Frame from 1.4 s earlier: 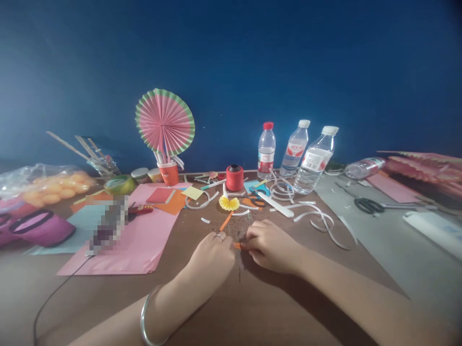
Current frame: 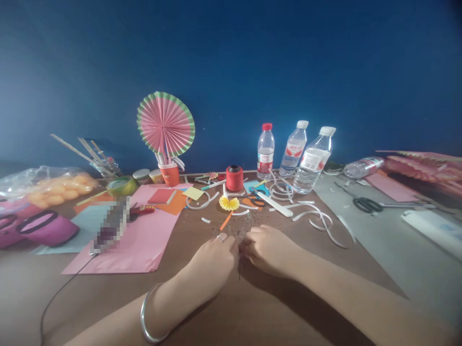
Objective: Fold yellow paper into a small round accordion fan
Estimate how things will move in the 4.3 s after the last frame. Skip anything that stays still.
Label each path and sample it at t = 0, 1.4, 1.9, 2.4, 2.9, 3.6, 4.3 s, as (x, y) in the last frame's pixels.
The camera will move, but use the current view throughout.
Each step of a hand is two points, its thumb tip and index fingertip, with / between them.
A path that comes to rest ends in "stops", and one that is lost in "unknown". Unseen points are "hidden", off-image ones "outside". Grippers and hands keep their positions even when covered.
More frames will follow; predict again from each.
long curled white tape strip: (203, 205) (202, 206) (206, 190) (213, 188) (221, 211) (208, 205) (207, 210)
left hand: (225, 260)/(233, 258) (193, 211)/(197, 211) (209, 209)/(211, 209) (221, 213)/(225, 211) (214, 215)/(217, 226) (212, 219)/(215, 226) (211, 219)/(213, 224)
right hand: (247, 253)/(249, 254) (247, 240)/(245, 239) (219, 205)/(219, 191) (230, 204)/(232, 201) (235, 208)/(241, 205) (226, 219)/(221, 204) (223, 219)/(218, 211)

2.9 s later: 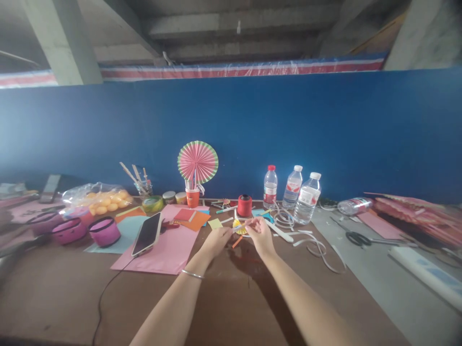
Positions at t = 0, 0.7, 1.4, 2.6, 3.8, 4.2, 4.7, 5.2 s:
orange folded paper strip: (237, 242) (237, 242) (237, 242) (237, 242) (236, 236) (233, 238) (237, 232) (236, 238)
long curled white tape strip: (239, 227) (230, 220) (228, 225) (218, 223) (205, 230) stops
left hand: (232, 231)/(233, 241) (230, 234)/(231, 241) (228, 235)/(230, 240) (221, 234)/(223, 233) (233, 234)/(234, 231) (236, 231)/(237, 235) (234, 231)/(234, 228) (235, 233)/(235, 226)
right hand: (248, 226)/(253, 225) (242, 234)/(239, 222) (239, 235)/(235, 228) (248, 230)/(249, 214) (246, 232)/(249, 213) (243, 233)/(247, 213) (239, 232)/(248, 213) (243, 232)/(250, 214)

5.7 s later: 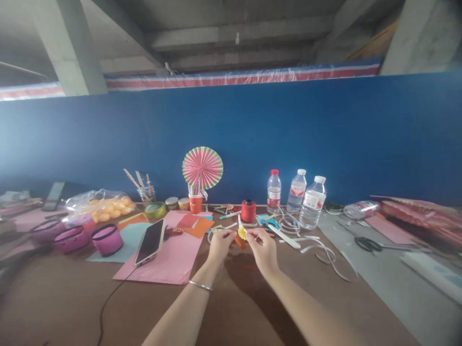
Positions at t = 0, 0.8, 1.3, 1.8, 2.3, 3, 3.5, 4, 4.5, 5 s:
orange folded paper strip: (239, 241) (243, 235) (244, 237) (243, 236) stops
left hand: (236, 234)/(238, 237) (244, 237)/(245, 234) (244, 239)/(244, 237) (246, 238)/(244, 237) (246, 239)/(245, 236) (246, 238)/(246, 236) (243, 238)/(246, 236) (244, 236)/(247, 236) (244, 234)/(246, 234) (238, 229)/(239, 230)

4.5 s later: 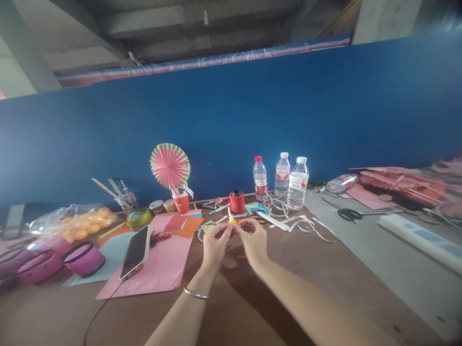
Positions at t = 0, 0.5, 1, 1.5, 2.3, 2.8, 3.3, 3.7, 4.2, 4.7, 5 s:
left hand: (231, 228)/(234, 228) (225, 224)/(226, 224) (223, 222)/(225, 224) (228, 228)/(229, 226) (222, 229)/(227, 227) (222, 229)/(225, 227) (227, 227)/(227, 223) stops
right hand: (236, 225)/(240, 223) (237, 226)/(237, 227) (236, 226)/(234, 227) (237, 226)/(234, 227) (232, 231)/(230, 231) (230, 234)/(229, 236) (236, 228)/(233, 228) stops

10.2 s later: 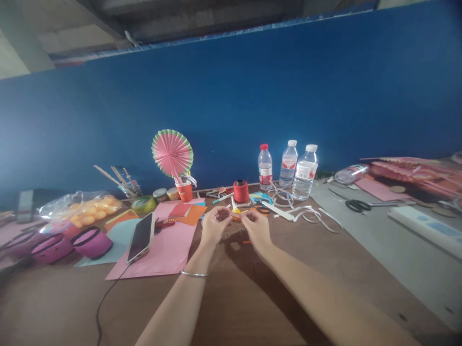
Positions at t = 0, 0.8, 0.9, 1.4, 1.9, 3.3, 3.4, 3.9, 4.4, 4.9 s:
left hand: (233, 218)/(229, 211) (230, 214)/(227, 212) (229, 214)/(227, 212) (229, 215)/(226, 212) (233, 215)/(235, 216) (234, 216)/(235, 219) (234, 216)/(235, 219) (232, 215)/(234, 218) (221, 212)/(223, 216) (231, 215)/(233, 218)
right hand: (243, 215)/(241, 219) (242, 216)/(241, 219) (242, 215)/(241, 218) (242, 214)/(241, 220) (241, 216)/(240, 219) (241, 215)/(239, 218) (241, 215)/(239, 218) (242, 215)/(241, 218) (255, 208)/(252, 208) (235, 219)/(236, 217)

